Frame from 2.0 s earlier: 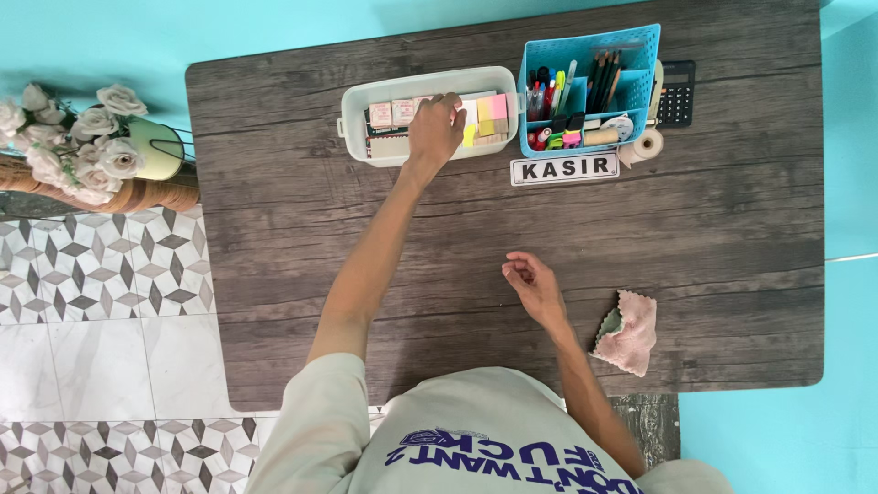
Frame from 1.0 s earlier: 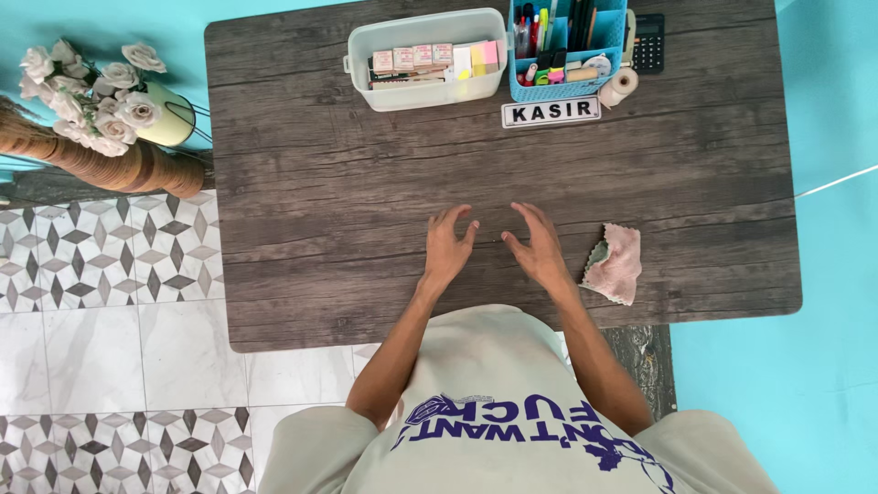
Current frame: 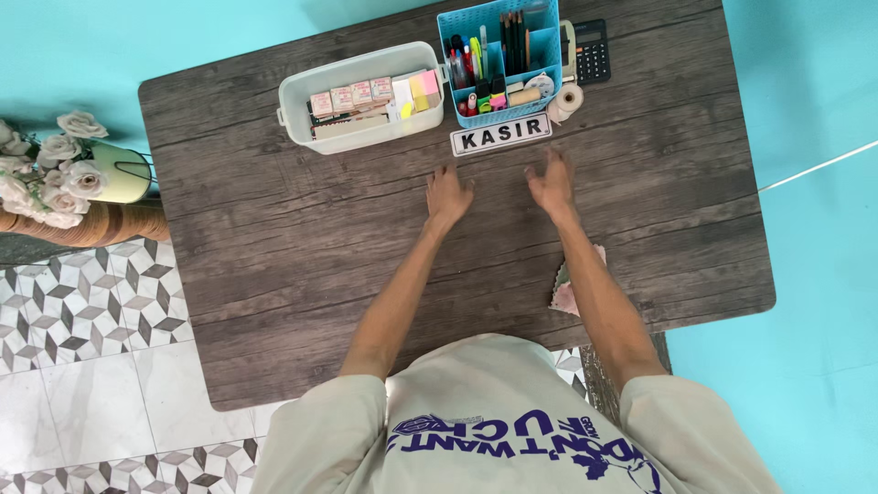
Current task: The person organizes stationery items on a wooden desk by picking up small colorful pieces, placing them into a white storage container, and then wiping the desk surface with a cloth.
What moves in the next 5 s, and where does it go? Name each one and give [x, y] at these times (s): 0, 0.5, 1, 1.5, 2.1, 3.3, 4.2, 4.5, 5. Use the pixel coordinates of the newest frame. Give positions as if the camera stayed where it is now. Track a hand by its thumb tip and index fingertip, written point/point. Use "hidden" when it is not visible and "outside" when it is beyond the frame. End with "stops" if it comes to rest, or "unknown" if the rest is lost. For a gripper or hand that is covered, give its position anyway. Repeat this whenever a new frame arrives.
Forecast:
white KASIR sign: [501, 134] [499, 129] [497, 135] [488, 166] [435, 194] [379, 108] [380, 123] [380, 126] [383, 130]
left hand: [471, 184]/[453, 165] [461, 159]/[450, 151] [457, 155]/[445, 152] [438, 181]/[432, 171] [389, 198]/[382, 189] [344, 123]/[345, 119] [348, 139]/[348, 135] [350, 132]/[352, 130] [351, 130]/[354, 131]
right hand: [528, 167]/[547, 145] [529, 144]/[545, 128] [533, 142]/[547, 138] [538, 171]/[547, 168] [498, 190]/[510, 168] [430, 95]/[431, 89] [430, 110]/[429, 112] stops

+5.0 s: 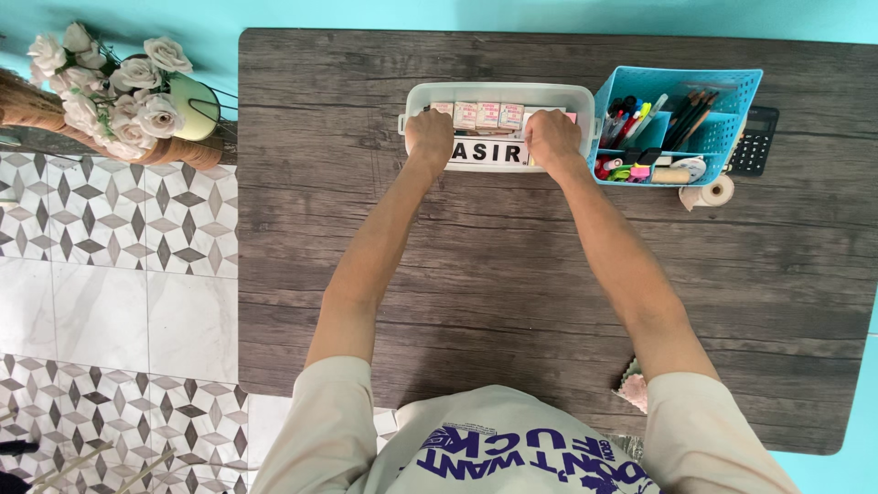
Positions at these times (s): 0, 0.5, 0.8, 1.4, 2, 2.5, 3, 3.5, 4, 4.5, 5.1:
white KASIR sign: [479, 152] [462, 159] stops
pink and green cloth: [634, 386] [634, 386] [634, 386] [634, 386] [642, 376] [630, 348] [654, 305] [616, 299] [482, 333] [368, 287] [393, 292]
left hand: [437, 135]/[440, 136] [446, 147]/[442, 139] [456, 220]/[447, 187] [486, 330]/[474, 299] [493, 334]/[484, 304] [502, 335]/[494, 307] [504, 338]/[495, 310] [506, 336]/[497, 311] [491, 321]/[477, 285] [383, 280]/[357, 256] [407, 280]/[390, 258]
right hand: [531, 139]/[530, 140] [534, 139]/[537, 123] [526, 220]/[536, 190] [534, 337]/[549, 311] [621, 334]/[660, 325] [622, 328]/[638, 311] [634, 282]/[674, 267] [626, 275]/[639, 255] [516, 309]/[481, 289] [505, 333]/[524, 310] [510, 332]/[530, 309]

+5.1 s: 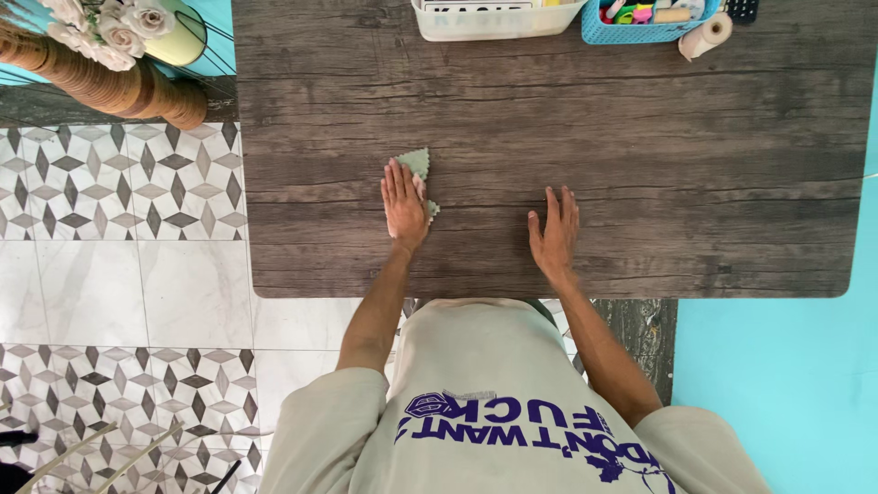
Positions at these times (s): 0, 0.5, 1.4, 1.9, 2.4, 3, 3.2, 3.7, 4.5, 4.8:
pink and green cloth: [412, 188] [503, 216] [426, 145] [507, 177] [399, 101] [530, 125] [549, 154] [397, 136] [534, 189] [511, 195]
left hand: [421, 187]/[403, 165] [502, 226]/[512, 195] [424, 148]/[422, 117] [503, 183]/[514, 156] [404, 107]/[383, 85] [527, 142]/[540, 105] [544, 173]/[563, 141] [405, 148]/[389, 122] [534, 204]/[541, 172] [509, 200]/[505, 174]
right hand: [531, 214]/[548, 190] [552, 219]/[566, 199] [551, 216]/[564, 198] [554, 205]/[567, 188] [552, 194]/[564, 176] [555, 191]/[569, 172] [561, 191]/[571, 176] [551, 207]/[557, 194] [572, 246]/[581, 233] [585, 252]/[590, 239]

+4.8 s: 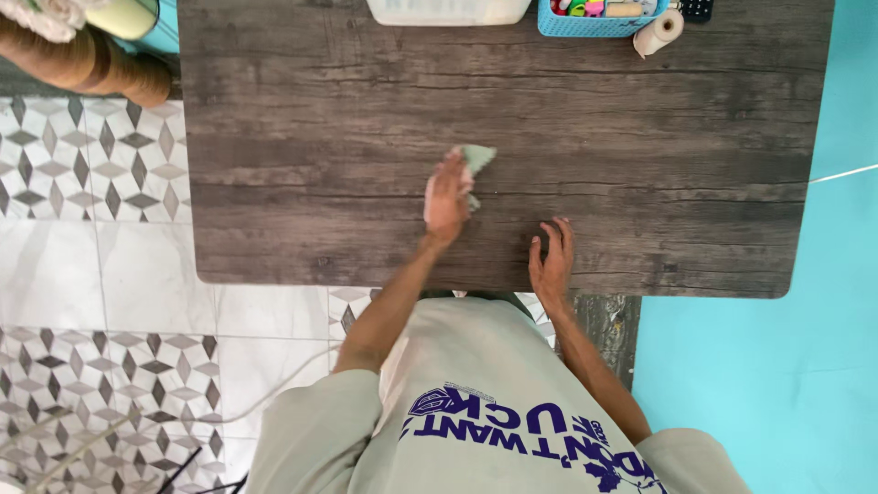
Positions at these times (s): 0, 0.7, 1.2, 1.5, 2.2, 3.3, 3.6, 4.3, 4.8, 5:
pink and green cloth: [460, 180] [322, 197] [410, 201] [444, 210] [411, 185] [441, 170] [458, 168] [511, 166] [479, 144] [514, 142]
left hand: [463, 186]/[459, 159] [339, 202]/[313, 176] [421, 204]/[413, 176] [448, 223]/[448, 193] [424, 185]/[410, 158] [449, 180]/[434, 151] [474, 172]/[456, 140] [512, 173]/[513, 145] [492, 153]/[480, 118] [527, 152]/[516, 117]
right hand: [536, 240]/[542, 227] [482, 256]/[496, 229] [481, 256]/[495, 231] [487, 254]/[496, 230] [534, 251]/[547, 226] [580, 249]/[594, 228] [579, 242]/[592, 223] [573, 232]/[587, 216] [602, 227]/[614, 208] [618, 226]/[631, 207]

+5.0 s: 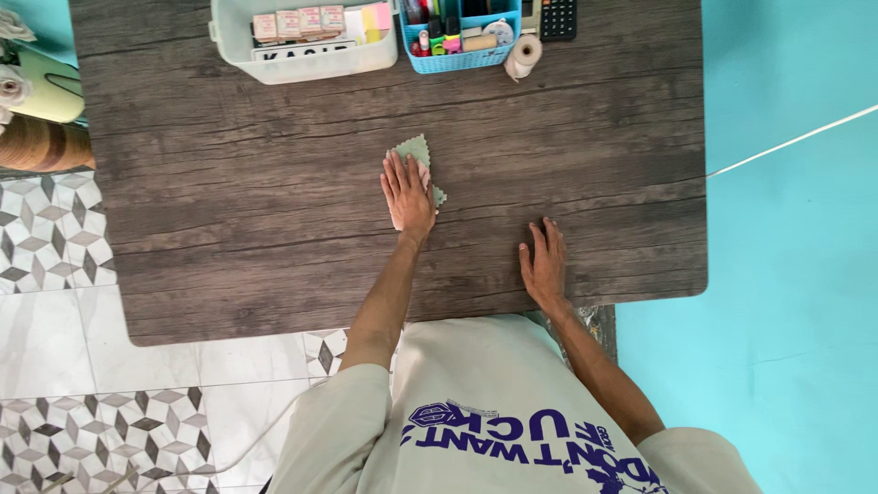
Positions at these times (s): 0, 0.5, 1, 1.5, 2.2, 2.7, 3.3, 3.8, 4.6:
pink and green cloth: [413, 178] [512, 182] [459, 147] [416, 124] [532, 147] [439, 206] [586, 198] [501, 196] [542, 200]
left hand: [430, 185]/[409, 156] [518, 187]/[522, 158] [458, 148]/[449, 123] [429, 122]/[408, 97] [531, 163]/[533, 128] [451, 211]/[436, 187] [575, 207]/[585, 175] [516, 198]/[498, 175] [473, 201]/[461, 182]
right hand: [523, 246]/[534, 226] [538, 249]/[546, 226] [544, 248]/[545, 230] [548, 241]/[550, 223] [554, 236]/[556, 220] [566, 248]/[569, 231] [583, 255]/[586, 246] [558, 234]/[560, 220] [527, 209]/[527, 182]

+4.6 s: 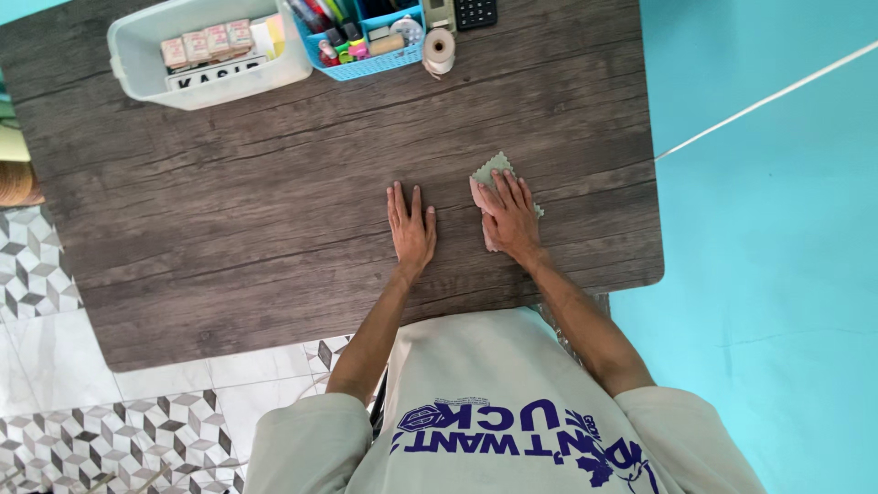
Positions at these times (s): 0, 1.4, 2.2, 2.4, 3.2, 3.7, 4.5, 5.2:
pink and green cloth: [502, 199] [464, 115] [531, 47] [487, 66] [548, 99] [548, 161] [482, 215] [552, 211]
left hand: [430, 207]/[416, 187] [424, 193]/[417, 173] [421, 188]/[413, 167] [420, 187]/[412, 167] [417, 184]/[409, 163] [414, 183]/[406, 162] [407, 198]/[398, 174] [400, 236]/[391, 212]
right hand: [488, 210]/[484, 182] [448, 128]/[448, 96] [513, 57]/[514, 17] [472, 78]/[460, 45] [534, 109]/[529, 78] [528, 172]/[528, 141] [471, 228]/[467, 204] [531, 216]/[538, 192]

